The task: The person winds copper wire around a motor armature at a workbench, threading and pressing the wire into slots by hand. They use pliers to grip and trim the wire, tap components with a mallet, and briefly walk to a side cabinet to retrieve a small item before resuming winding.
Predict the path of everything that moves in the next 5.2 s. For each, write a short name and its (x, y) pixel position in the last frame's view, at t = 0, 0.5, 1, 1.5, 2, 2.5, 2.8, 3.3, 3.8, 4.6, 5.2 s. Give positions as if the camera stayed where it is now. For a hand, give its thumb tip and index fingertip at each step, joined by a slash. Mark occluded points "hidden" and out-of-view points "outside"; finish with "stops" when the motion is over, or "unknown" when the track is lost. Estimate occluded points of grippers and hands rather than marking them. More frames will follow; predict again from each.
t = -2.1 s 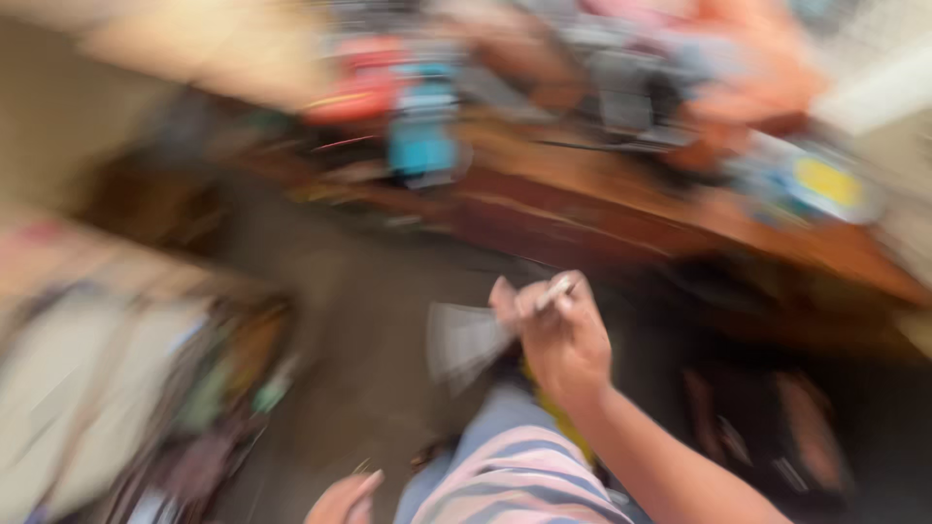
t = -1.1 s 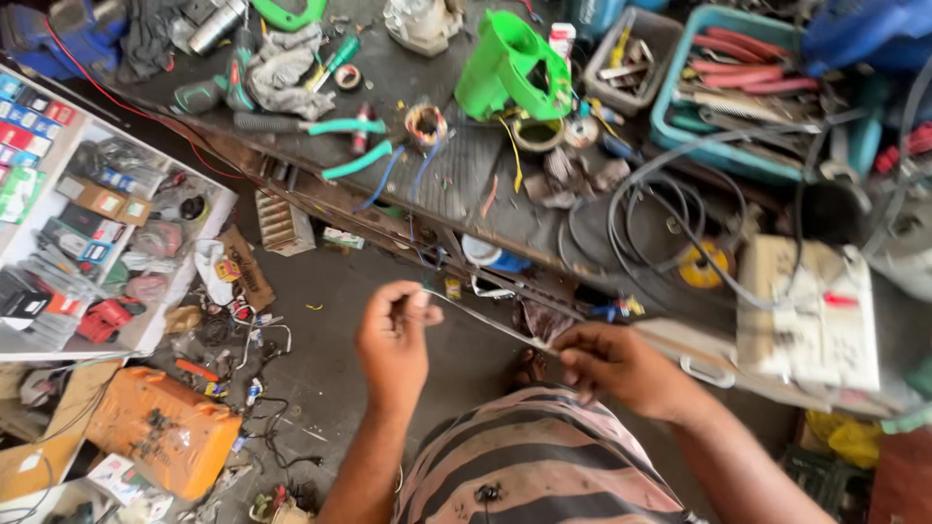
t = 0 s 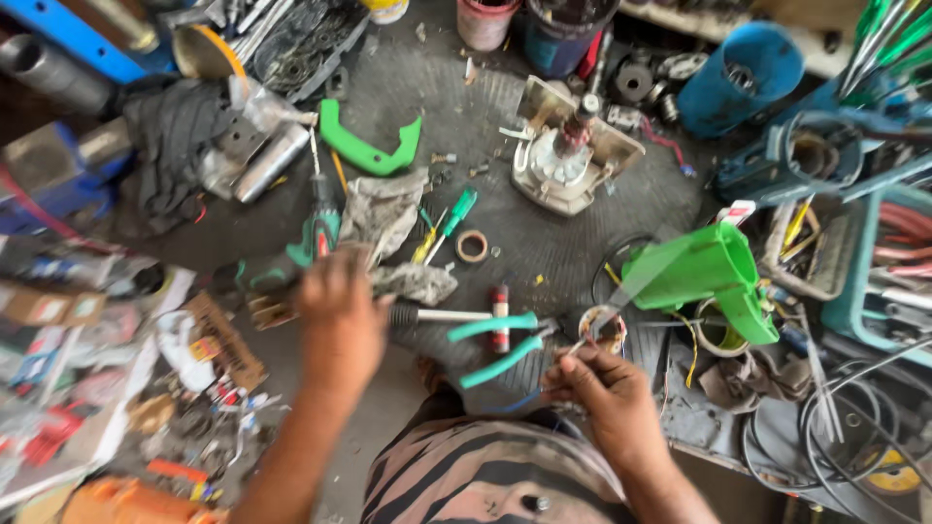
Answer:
white cable tie: (600, 320) (534, 290) (570, 384) (559, 411) (581, 418) (564, 410) (560, 400) (567, 393) (564, 409) (564, 379) (557, 370)
copper-wound motor stator: (601, 327) (601, 327) (601, 327) (601, 327) (601, 327) (616, 343) (611, 342) stops
crumpled grey rag: (387, 226) (490, 344) (309, 126) (326, 145) stops
left hand: (401, 299)/(384, 251) (479, 364)/(468, 340) (324, 225)/(327, 185) (578, 434)/(580, 429) (607, 423)/(604, 441) (572, 420)/(580, 406) (567, 411)/(573, 392) (581, 405)/(583, 373) (577, 390)/(581, 367) (585, 359)/(582, 359) (576, 354)/(574, 359)
right hand: (566, 353)/(551, 351) (486, 384)/(483, 379) (538, 444)/(534, 451) (537, 492)/(548, 497) (626, 466)/(640, 458) (629, 385)/(638, 365) (613, 375)/(618, 354) (594, 375)/(609, 357) (597, 371)/(607, 356) (608, 382)/(615, 371) (606, 384)/(609, 369)

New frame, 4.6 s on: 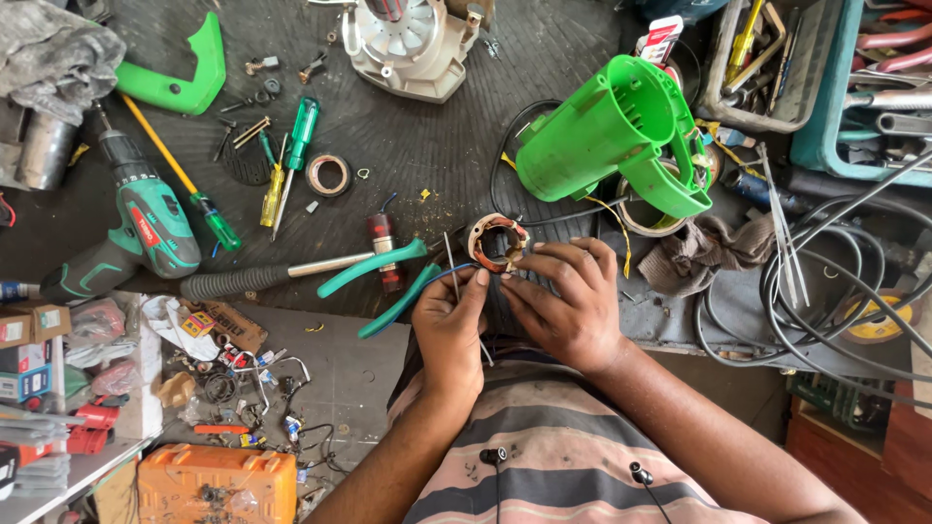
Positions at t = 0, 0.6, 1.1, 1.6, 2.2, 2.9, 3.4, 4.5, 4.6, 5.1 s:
white cable tie: (460, 295) (451, 287) (455, 276) (473, 289) (489, 271) (488, 283) (474, 301) (483, 297) (481, 297) (482, 285)
left hand: (481, 267)/(481, 267) (471, 264)/(472, 269) (454, 287)/(472, 284) (467, 301)/(481, 294) (477, 295)/(479, 304) (486, 274)/(490, 286) (492, 279)/(504, 294) (475, 317)/(462, 304) (475, 316)/(463, 304) (476, 319)/(470, 303)
right hand: (506, 289)/(506, 276) (507, 291)/(501, 275) (491, 276)/(494, 264) (493, 278)/(494, 266) (500, 293)/(500, 272) (519, 271)/(515, 249) (487, 293)/(498, 283) (492, 300)/(505, 300) (490, 300)/(502, 299) (498, 306)/(495, 294)

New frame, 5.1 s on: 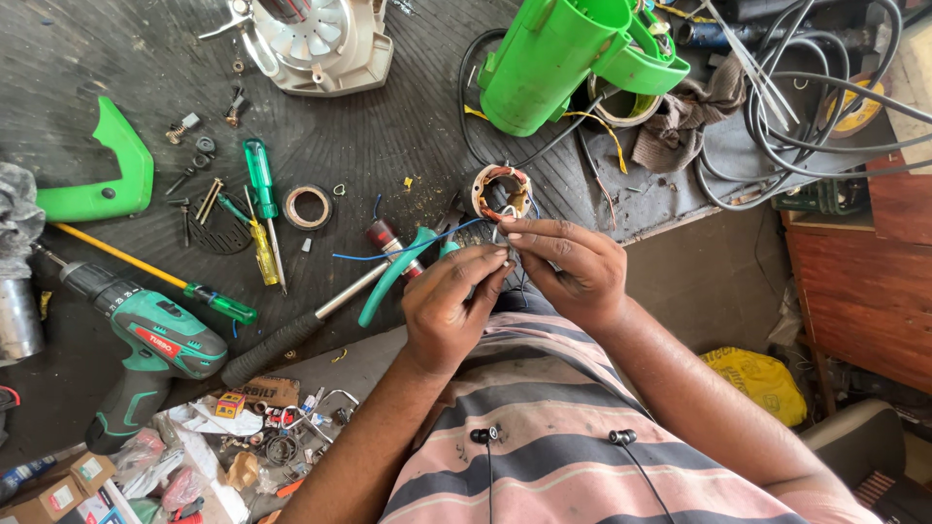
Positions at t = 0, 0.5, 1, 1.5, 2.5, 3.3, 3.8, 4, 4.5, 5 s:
left hand: (508, 265)/(497, 253) (507, 268)/(494, 257) (501, 285)/(498, 272) (473, 297)/(488, 295) (519, 234)/(510, 242) (500, 241)/(495, 269) (504, 238)/(500, 268) (503, 237)/(505, 266) (517, 244)/(507, 264) (513, 245)/(503, 196)
right hand: (520, 244)/(513, 235) (514, 254)/(510, 243) (510, 283)/(506, 265) (498, 259)/(508, 264) (513, 229)/(516, 218) (502, 235)/(505, 225) (502, 237)/(511, 232) (503, 237)/(511, 230) (503, 239)/(517, 235) (547, 234)/(555, 200)

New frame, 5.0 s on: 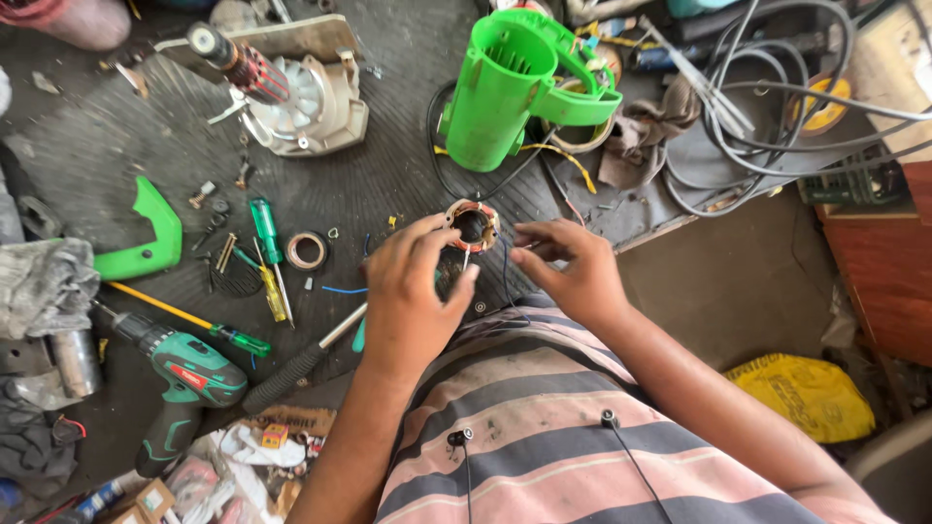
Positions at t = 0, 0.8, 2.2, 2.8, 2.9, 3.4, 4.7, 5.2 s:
white cable tie: (466, 258) hidden (519, 235) (511, 237) (508, 242) (514, 245) hidden (520, 238)
copper-wound motor stator: (472, 226) (494, 213) (479, 233) (482, 238) (480, 242) (476, 253) (478, 247) (482, 244)
left hand: (472, 270)/(454, 228) (515, 228)/(478, 188) (485, 196)/(471, 201) (473, 225)/(468, 205) (472, 227)/(467, 208) (479, 227)/(476, 216) (472, 280)/(465, 230) (478, 241)/(467, 232)
right hand: (513, 257)/(517, 225) (518, 210)/(508, 192) (478, 207)/(472, 193) (519, 229)/(507, 217) (521, 234)/(508, 222) (491, 259)/(492, 219) (497, 253)/(481, 222) (501, 258)/(496, 221)

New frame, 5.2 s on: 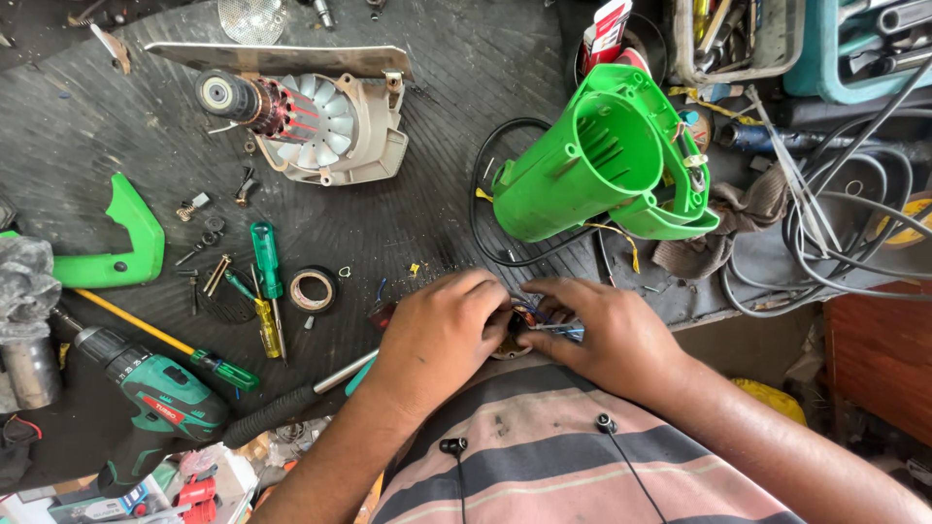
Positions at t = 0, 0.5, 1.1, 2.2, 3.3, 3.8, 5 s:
white cable tie: (555, 327) (560, 325) (553, 321) (553, 331) (573, 327) (612, 367) (584, 306)
left hand: (507, 319)/(496, 308) (510, 324)/(519, 308) (518, 320)/(524, 300) (517, 331)/(521, 315) (522, 318)/(521, 300) (450, 345)/(459, 305) (216, 380)/(212, 361)
right hand: (528, 342)/(528, 294) (541, 341)/(542, 312) (565, 318)/(558, 308) (530, 322)/(540, 315) (547, 297)/(543, 283) (552, 319)/(555, 296) (533, 333)/(534, 307)

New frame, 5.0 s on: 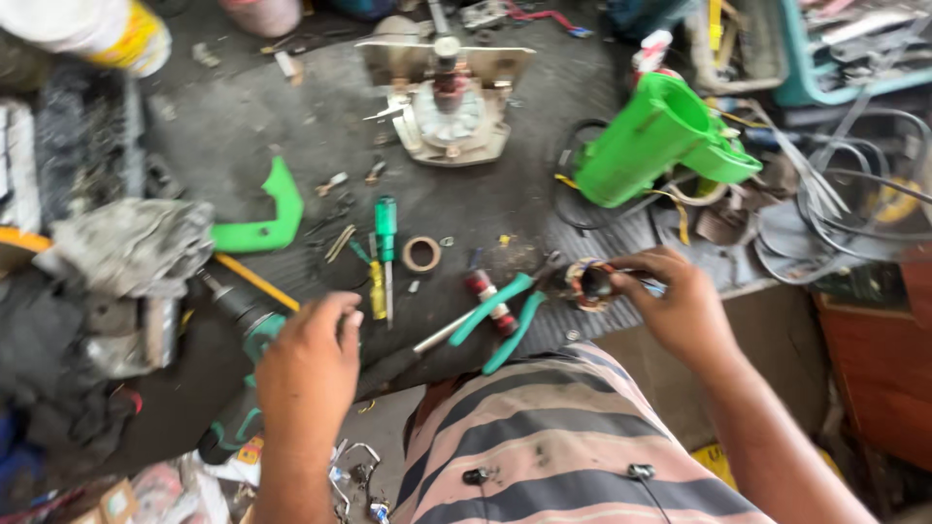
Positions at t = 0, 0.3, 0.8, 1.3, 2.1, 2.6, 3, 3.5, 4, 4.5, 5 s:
white cable tie: hidden hidden hidden hidden hidden (411, 212) (573, 308) (580, 334) (565, 317) (576, 358) (578, 363)
left hand: (352, 316)/(348, 302) (463, 288)/(462, 270) (576, 259)/(574, 241) (647, 265)/(660, 253) (587, 273)/(585, 251) (392, 231)/(381, 222) (547, 365)/(538, 356) (552, 413)/(544, 387) (566, 347)/(552, 323) (578, 352)/(572, 342) (584, 347)/(581, 336)
right hand: (615, 282)/(612, 262) (669, 273)/(673, 258) (745, 258)/(760, 259) (791, 141)/(789, 120) (693, 307)/(679, 299) (791, 236)/(791, 217) (658, 299)/(625, 293) (591, 321)/(592, 334) (570, 325)/(577, 341) (595, 331)/(592, 337) (617, 229)/(611, 213)

